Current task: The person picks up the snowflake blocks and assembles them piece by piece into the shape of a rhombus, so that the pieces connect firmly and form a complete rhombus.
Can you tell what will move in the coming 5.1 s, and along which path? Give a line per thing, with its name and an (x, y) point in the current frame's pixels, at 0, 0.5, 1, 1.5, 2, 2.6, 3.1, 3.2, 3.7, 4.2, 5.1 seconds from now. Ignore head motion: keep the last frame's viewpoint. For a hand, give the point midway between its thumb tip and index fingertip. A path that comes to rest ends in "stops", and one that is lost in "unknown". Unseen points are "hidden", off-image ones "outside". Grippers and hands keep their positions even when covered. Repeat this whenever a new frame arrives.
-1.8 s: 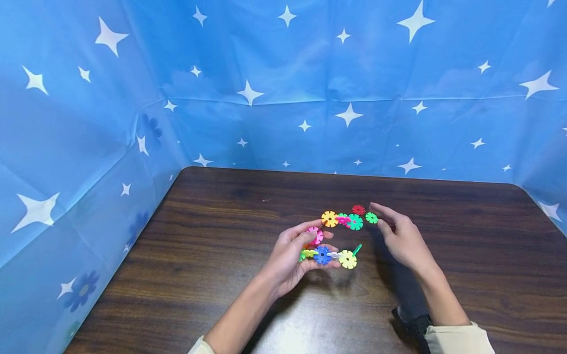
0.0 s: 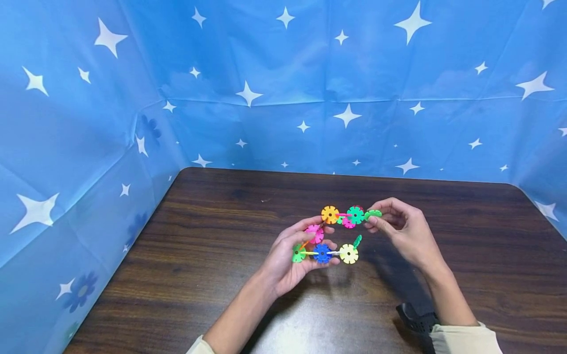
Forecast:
multicolored snowflake block assembly: (325, 236) (329, 242) (330, 245) (331, 247) (329, 247) (328, 247) (318, 231) stops
light green snowflake block: (373, 214) (373, 213) (372, 220) (375, 223) (373, 224) (373, 227) (354, 208) (352, 207) (352, 207) (355, 209) (357, 209)
pink snowflake block: (349, 223) (349, 223) (349, 223) (349, 223) (349, 223) (349, 223) (349, 223) (349, 223) (345, 258) (356, 261) (351, 242)
left hand: (312, 222) (315, 225) (319, 228) (319, 230) (318, 230) (316, 228) (302, 215) stops
right hand: (357, 214) (352, 209) (338, 218) (343, 222) (339, 223) (339, 224) (344, 211) (341, 220) (338, 252) (337, 257) (337, 240)

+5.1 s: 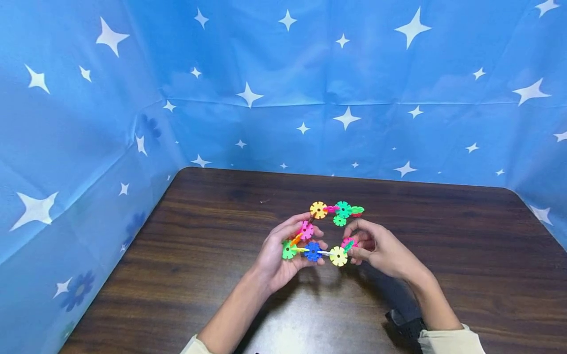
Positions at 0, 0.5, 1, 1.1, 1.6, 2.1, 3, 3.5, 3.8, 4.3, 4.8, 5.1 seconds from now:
multicolored snowflake block assembly: (318, 233) (315, 230) (317, 229) (316, 229) (316, 229) (317, 228) (316, 226) (315, 225) (313, 224) stops
light green snowflake block: (356, 210) (354, 205) (356, 205) (356, 206) (356, 206) (356, 205) (354, 202) (353, 200) stops
pink snowflake block: (350, 244) (356, 232) (355, 232) (354, 232) (355, 230) (352, 230) (350, 227) (349, 227) (348, 226) stops
left hand: (301, 216) (298, 214) (299, 213) (299, 213) (299, 212) (298, 212) (295, 211) (294, 210) (294, 210) stops
right hand: (336, 241) (340, 227) (341, 226) (340, 226) (340, 224) (337, 226) (335, 222) (326, 226) (324, 227) stops

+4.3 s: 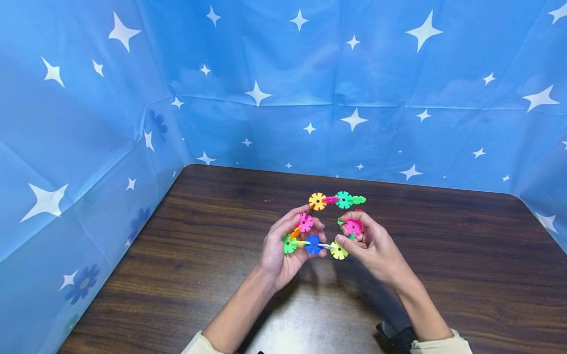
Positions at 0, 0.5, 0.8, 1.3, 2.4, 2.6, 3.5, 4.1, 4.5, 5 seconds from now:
light green snowflake block: (358, 200) (357, 198) (357, 198) (358, 199) (348, 191) (348, 193) (359, 203) (360, 205) (362, 207) (356, 202)
pink snowflake block: (353, 228) (352, 227) (351, 226) (350, 226) (345, 217) (344, 219) (353, 230) (354, 233) (354, 238) (356, 232)
green snowflake block: (340, 221) (340, 221) (340, 221) (340, 221) (344, 233) (344, 234) (365, 235) (367, 223) (364, 228) (364, 219)
right hand: (329, 227) (329, 226) (328, 224) (328, 223) (337, 220) (332, 236) (351, 230) (356, 218) (353, 221) (347, 215)

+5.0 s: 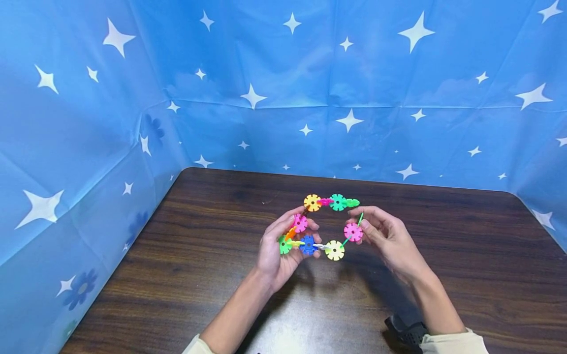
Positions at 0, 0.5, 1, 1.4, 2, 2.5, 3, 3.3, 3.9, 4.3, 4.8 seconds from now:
multicolored snowflake block assembly: (317, 225) (313, 222) (313, 222) (314, 223) (302, 215) stops
light green snowflake block: (352, 203) (345, 197) (347, 198) (348, 197) (336, 187) (339, 194) (339, 189) stops
pink snowflake block: (353, 232) (351, 228) (350, 230) (350, 228) (344, 220) (345, 224) (342, 215) (349, 214) (350, 212) (348, 215) (344, 216)
green snowflake block: (361, 219) (361, 216) (360, 218) (357, 217) (341, 229) (345, 235) (340, 227) (340, 224) (341, 222) (338, 225) (334, 225)
left hand: (294, 210) (289, 208) (289, 208) (290, 209) (283, 204) stops
right hand: (343, 215) (337, 222) (337, 221) (337, 217) (339, 228) (333, 231) (331, 223) (329, 221) (327, 218) (326, 221) (323, 222)

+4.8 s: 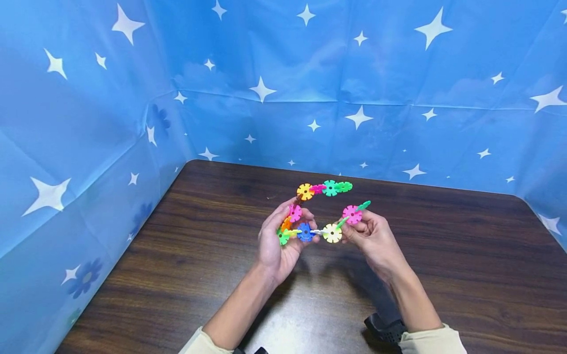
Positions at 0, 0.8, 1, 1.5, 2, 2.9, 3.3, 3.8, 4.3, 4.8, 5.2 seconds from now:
multicolored snowflake block assembly: (312, 213) (312, 212) (311, 212) (313, 215) (318, 218) (330, 227) (332, 227) (333, 229) (333, 233) (338, 238) (340, 240)
light green snowflake block: (345, 187) (341, 184) (340, 184) (342, 188) (348, 192) (364, 205) (366, 205) (368, 208) (364, 210) (368, 211) (370, 210)
pink snowflake block: (352, 214) (348, 217) (347, 216) (348, 221) (354, 226) (365, 235) (367, 238) (367, 241) (365, 247) (366, 255) (367, 257)
green snowflake block: (341, 223) (340, 224) (339, 223) (340, 227) (346, 231) (355, 240) (357, 243) (359, 246) (357, 251) (359, 258) (360, 260)
red snowflake block: (364, 212) (364, 212) (364, 212) (364, 219) (372, 216) (392, 211) (380, 210) (382, 208) (376, 210) (380, 210) (383, 209)
left hand: (289, 202) (288, 201) (287, 201) (289, 204) (295, 205) (308, 210) (309, 210) (311, 212) (312, 217) (316, 223) (319, 225)
right hand: (330, 220) (338, 223) (343, 220) (346, 221) (356, 237) (372, 207) (366, 204) (367, 201) (362, 202) stops

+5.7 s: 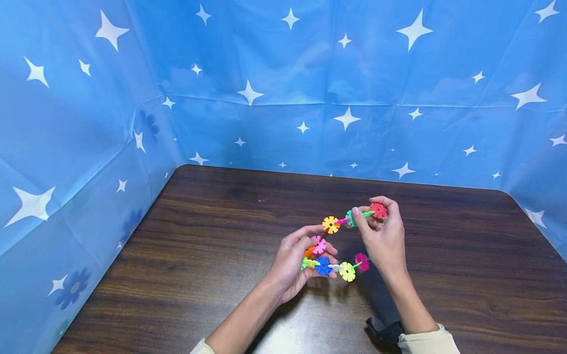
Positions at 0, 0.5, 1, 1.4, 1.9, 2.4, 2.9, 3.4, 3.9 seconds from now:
multicolored snowflake block assembly: (336, 243) (338, 245) (339, 246) (340, 246) (328, 231) (325, 222) (329, 224) stops
light green snowflake block: (367, 214) (370, 214) (373, 216) (374, 216) (354, 202) (342, 191) (351, 193) (357, 197) (358, 199)
pink snowflake block: (361, 263) (365, 265) (364, 266) (364, 266) (356, 241) (348, 217) (351, 216) (353, 220) (355, 220)
green snowflake block: (356, 265) (360, 269) (361, 269) (361, 269) (350, 246) (346, 228) (349, 228) (352, 232) (352, 232)
red snowflake block: (378, 210) (380, 210) (381, 210) (381, 210) (365, 200) (350, 187) (359, 190) (365, 194) (365, 196)
left hand: (314, 229) (318, 231) (319, 232) (318, 231) (303, 217) (297, 212) (301, 214) stops
right hand: (350, 203) (354, 200) (357, 202) (358, 202) (364, 189) (342, 203) (346, 201) (350, 196) (351, 193)

